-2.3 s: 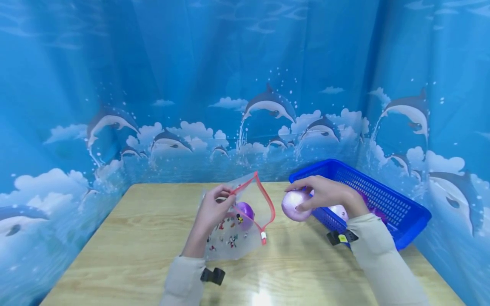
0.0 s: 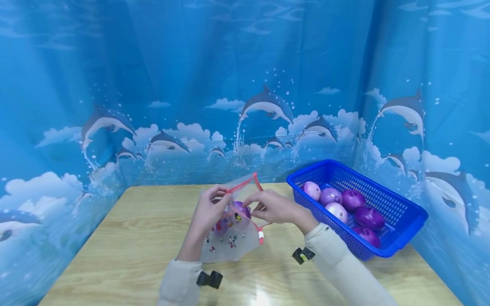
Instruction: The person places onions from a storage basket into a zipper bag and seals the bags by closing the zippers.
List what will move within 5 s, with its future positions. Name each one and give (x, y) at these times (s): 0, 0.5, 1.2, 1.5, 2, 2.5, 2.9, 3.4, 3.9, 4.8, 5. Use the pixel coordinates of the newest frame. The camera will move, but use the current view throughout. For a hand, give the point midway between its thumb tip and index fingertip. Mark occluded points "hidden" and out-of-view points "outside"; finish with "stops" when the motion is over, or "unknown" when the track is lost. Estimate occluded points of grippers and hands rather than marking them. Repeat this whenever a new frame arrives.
whitish purple onion: (335, 213) (335, 213) (335, 213) (335, 213) (335, 213) (335, 213) (335, 213) (336, 213) (335, 213) (336, 202) (334, 197)
right hand: (246, 212) (247, 211) (267, 197) (278, 194) (296, 191) (313, 192) (328, 202) (332, 209) (331, 210) (331, 198) (328, 193)

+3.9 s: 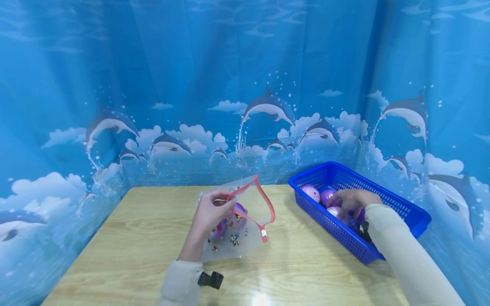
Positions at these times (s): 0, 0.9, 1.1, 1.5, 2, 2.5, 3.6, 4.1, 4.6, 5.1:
whitish purple onion: (337, 215) (338, 204) (336, 199) (328, 195) (315, 192) (304, 193) (278, 200) (268, 202) (264, 207) (259, 215)
right hand: (333, 212) (333, 200) (330, 195) (322, 190) (309, 187) (297, 188) (272, 196) (262, 199) (258, 204) (253, 213)

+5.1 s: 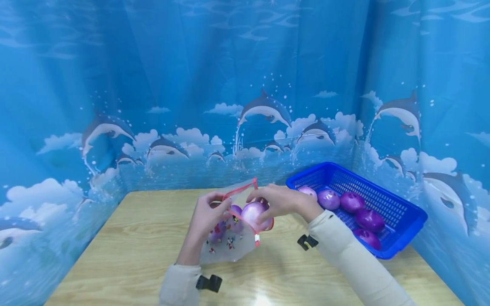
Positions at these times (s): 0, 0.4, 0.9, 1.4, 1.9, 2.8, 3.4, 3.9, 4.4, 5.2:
clear zipper bag with red zip: (231, 226) (229, 228) (224, 227) (222, 227) (220, 229) (219, 229) (224, 225) (222, 226) (222, 226) (218, 230)
whitish purple onion: (256, 216) (247, 222) (241, 226) (234, 232) (233, 230) (234, 233) (236, 227) (235, 231) (235, 230) (231, 236)
left hand: (230, 199) (230, 199) (229, 199) (228, 200) (228, 203) (223, 199) (219, 193) (221, 196) stops
right hand: (251, 215) (248, 218) (245, 221) (246, 227) (253, 214) (265, 203) (300, 185) (310, 188) stops

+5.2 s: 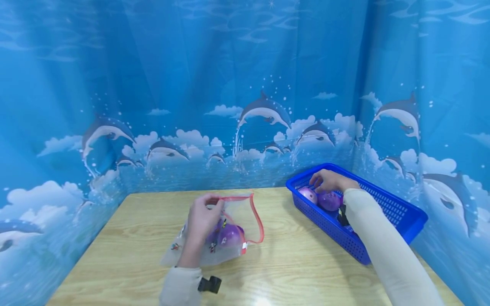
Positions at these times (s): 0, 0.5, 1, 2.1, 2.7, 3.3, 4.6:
pinkish purple onion: (307, 196) (307, 196) (307, 196) (307, 195) (308, 195) (309, 195) (309, 183)
right hand: (313, 189) (313, 189) (313, 189) (307, 195) (308, 196) (308, 198) (306, 178)

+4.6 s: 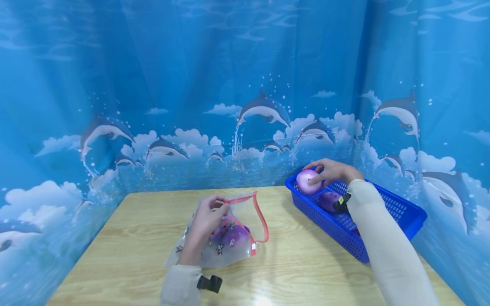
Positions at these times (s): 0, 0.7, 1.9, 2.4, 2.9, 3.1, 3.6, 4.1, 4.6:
pinkish purple onion: (309, 182) (292, 187) (271, 208) (262, 213) (256, 213) (255, 214) (249, 211) (246, 209) (239, 219)
right hand: (306, 177) (288, 182) (267, 204) (259, 207) (254, 208) (253, 208) (247, 208) (246, 205) (241, 213)

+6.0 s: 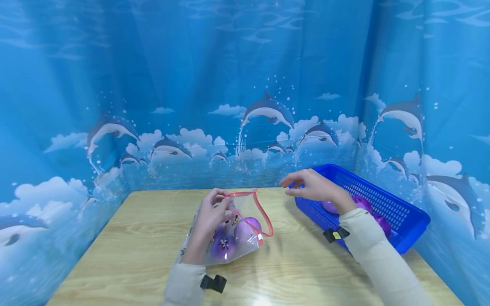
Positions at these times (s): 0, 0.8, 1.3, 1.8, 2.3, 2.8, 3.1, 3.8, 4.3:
light violet onion: (332, 206) (332, 206) (333, 202) (331, 203) (332, 199) (332, 197) (330, 193) (310, 187) (297, 192)
right hand: (283, 190) (322, 197) (329, 200) (325, 205) (325, 201) (325, 198) (322, 193) (303, 188) (289, 193)

